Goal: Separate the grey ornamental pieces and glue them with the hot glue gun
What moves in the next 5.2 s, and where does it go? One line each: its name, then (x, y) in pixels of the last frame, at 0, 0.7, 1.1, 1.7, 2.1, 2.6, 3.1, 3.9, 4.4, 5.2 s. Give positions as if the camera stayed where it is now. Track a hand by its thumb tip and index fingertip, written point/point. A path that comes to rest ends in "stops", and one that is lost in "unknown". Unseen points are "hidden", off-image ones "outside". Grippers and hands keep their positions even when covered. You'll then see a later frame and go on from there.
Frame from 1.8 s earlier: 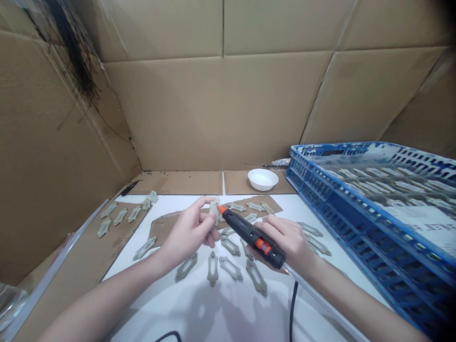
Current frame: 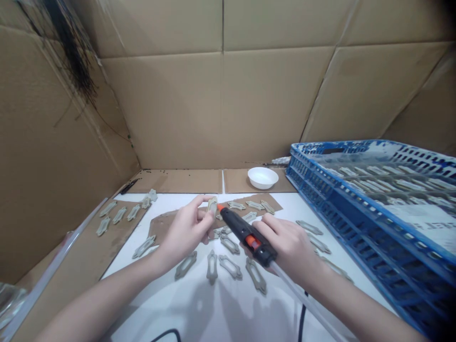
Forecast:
black and orange hot glue gun: (247, 235) (258, 206) (258, 207) (252, 215) (252, 216) (251, 216) (252, 217) (254, 220) (254, 220) (276, 186)
grey ornamental piece: (212, 208) (200, 200) (207, 208) (211, 216) (212, 216) (213, 216) (213, 215) (214, 217) (215, 215) (201, 204)
left hand: (214, 212)/(217, 203) (206, 198)/(206, 196) (211, 207)/(211, 208) (215, 219)/(210, 220) (214, 221)/(208, 221) (214, 222)/(208, 222) (214, 222)/(208, 222) (215, 223)/(210, 223) (216, 220)/(210, 221) (204, 201)/(195, 205)
right hand: (251, 236)/(257, 236) (263, 198)/(258, 231) (264, 200)/(260, 234) (255, 213)/(263, 234) (254, 217)/(265, 239) (251, 218)/(264, 239) (251, 219)/(267, 239) (253, 226)/(268, 247) (251, 227)/(265, 245) (281, 189)/(266, 206)

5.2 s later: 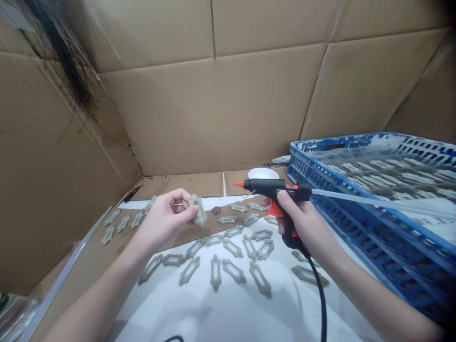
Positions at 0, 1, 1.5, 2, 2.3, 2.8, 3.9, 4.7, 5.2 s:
black and orange hot glue gun: (274, 188) (283, 187) (280, 187) (276, 189) (268, 193) (263, 228) (253, 249) (249, 249) (247, 248)
grey ornamental piece: (199, 210) hidden hidden (92, 243) stops
grey ornamental piece: (148, 252) (148, 252) (148, 252) (148, 252) (153, 247) (199, 205) (207, 223) stops
left hand: (202, 207)/(193, 210) (95, 240)/(89, 239) (130, 208)/(130, 211) (144, 251)/(143, 249) (148, 256)/(146, 257) (204, 211)/(203, 209) (210, 233)/(211, 207) stops
right hand: (278, 191)/(265, 208) (288, 192)/(276, 212) (288, 191)/(274, 211) (282, 195)/(272, 211) (272, 200)/(261, 216) (256, 239)/(260, 236) (248, 255)/(248, 244) (247, 252)/(250, 247) (251, 247)/(250, 247)

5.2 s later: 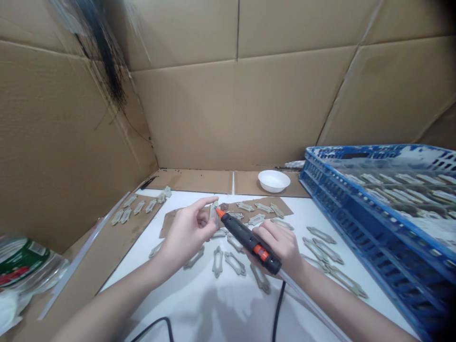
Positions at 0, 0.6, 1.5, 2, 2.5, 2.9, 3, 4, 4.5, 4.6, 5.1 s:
black and orange hot glue gun: (251, 242) (258, 208) (254, 213) (253, 215) (252, 216) (254, 218) (254, 219) (267, 197) stops
grey ornamental piece: (213, 214) (209, 208) (210, 217) (211, 216) (212, 215) (213, 216) (213, 216) (203, 210) (187, 203) (166, 200) (130, 224)
left hand: (215, 221)/(219, 201) (210, 213)/(211, 198) (214, 214)/(209, 213) (214, 220)/(207, 219) (215, 220)/(207, 218) (215, 223)/(208, 220) (216, 223)/(209, 221) (207, 207)/(196, 209) (189, 204)/(186, 202) (170, 201)/(169, 199) (126, 223)/(129, 220)
right hand: (254, 241)/(254, 242) (258, 203)/(253, 227) (257, 209)/(259, 234) (255, 212)/(260, 237) (254, 215)/(260, 242) (253, 223)/(260, 241) (252, 224)/(263, 244) (270, 198)/(269, 223) (276, 190)/(270, 215) (275, 190)/(268, 215) (273, 192)/(275, 221)

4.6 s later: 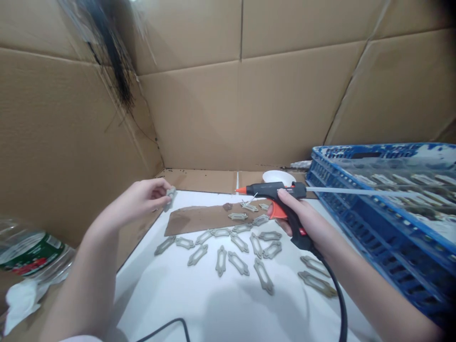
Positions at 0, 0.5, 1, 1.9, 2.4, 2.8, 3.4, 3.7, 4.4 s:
black and orange hot glue gun: (274, 192) (272, 193) (275, 191) (281, 188) (254, 237) (249, 243) (249, 247) (248, 247) (256, 208)
grey ornamental piece: (170, 199) (137, 221) stops
grey ornamental piece: (165, 245) (165, 245) (165, 245) (200, 200) (211, 215) (210, 218) (210, 219) (210, 219) (205, 211)
left hand: (174, 200)/(174, 197) (134, 220)/(136, 218) (166, 239)/(164, 232) (201, 205)/(202, 204) (215, 217)/(215, 204) (216, 220)/(218, 202) (218, 223)/(218, 207) (216, 224)/(217, 208) (208, 212)/(209, 206)
right hand: (279, 189)/(271, 215) (276, 192)/(278, 221) (279, 190)/(270, 212) (281, 191)/(280, 214) (250, 247)/(253, 237) (247, 250)/(252, 242) (254, 244)/(257, 248) (253, 244)/(259, 249) (259, 204)/(257, 230)

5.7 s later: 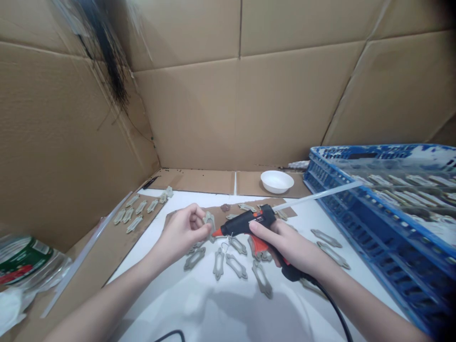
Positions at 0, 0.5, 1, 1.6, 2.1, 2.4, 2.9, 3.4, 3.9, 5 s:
black and orange hot glue gun: (249, 222) (250, 224) (250, 225) (274, 191) (283, 185) (282, 186) (284, 184) (281, 186) (283, 188) (255, 231)
grey ornamental piece: (209, 223) (211, 225) (211, 225) (201, 215) (144, 199) (163, 197) (183, 187) stops
grey ornamental piece: (184, 249) (184, 249) (184, 249) (184, 249) (184, 249) (184, 249) (184, 249) (186, 247) (190, 227) (208, 215)
left hand: (209, 227)/(204, 226) (210, 227)/(205, 227) (211, 228)/(205, 227) (204, 213)/(197, 212) (147, 199)/(147, 197) (163, 196)/(162, 196) (187, 179)/(184, 176) (181, 251)/(184, 243) (189, 234)/(187, 233) (214, 218)/(216, 201)
right hand: (250, 222)/(260, 244) (250, 227)/(264, 244) (249, 228)/(261, 246) (277, 192)/(276, 218) (292, 187)/(278, 203) (288, 189)/(277, 210) (292, 186)/(281, 208) (289, 188)/(272, 206) (289, 189)/(277, 211) (250, 242)/(260, 247)

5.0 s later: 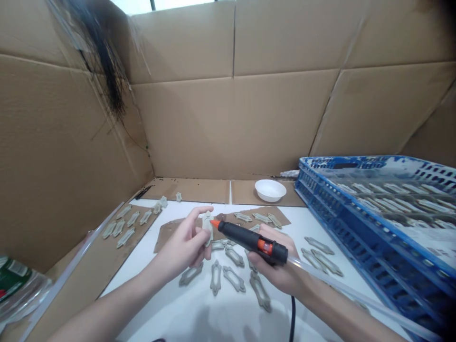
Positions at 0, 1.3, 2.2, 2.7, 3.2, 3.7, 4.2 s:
black and orange hot glue gun: (253, 241) (250, 248) (250, 220) (250, 222) (248, 225) (248, 227) (248, 232)
grey ornamental piece: (207, 226) (209, 230) (192, 209) (206, 220) (207, 225) (207, 227) (209, 229)
left hand: (212, 228)/(214, 211) (211, 234)/(216, 216) (196, 213)/(194, 216) (210, 222)/(205, 225) (211, 226)/(203, 232) (209, 229)/(202, 235) (210, 234)/(204, 239)
right hand: (248, 252)/(259, 257) (245, 258)/(258, 260) (254, 216)/(247, 245) (254, 216)/(249, 247) (251, 221)/(251, 250) (248, 228)/(253, 254) (246, 239)/(255, 258)

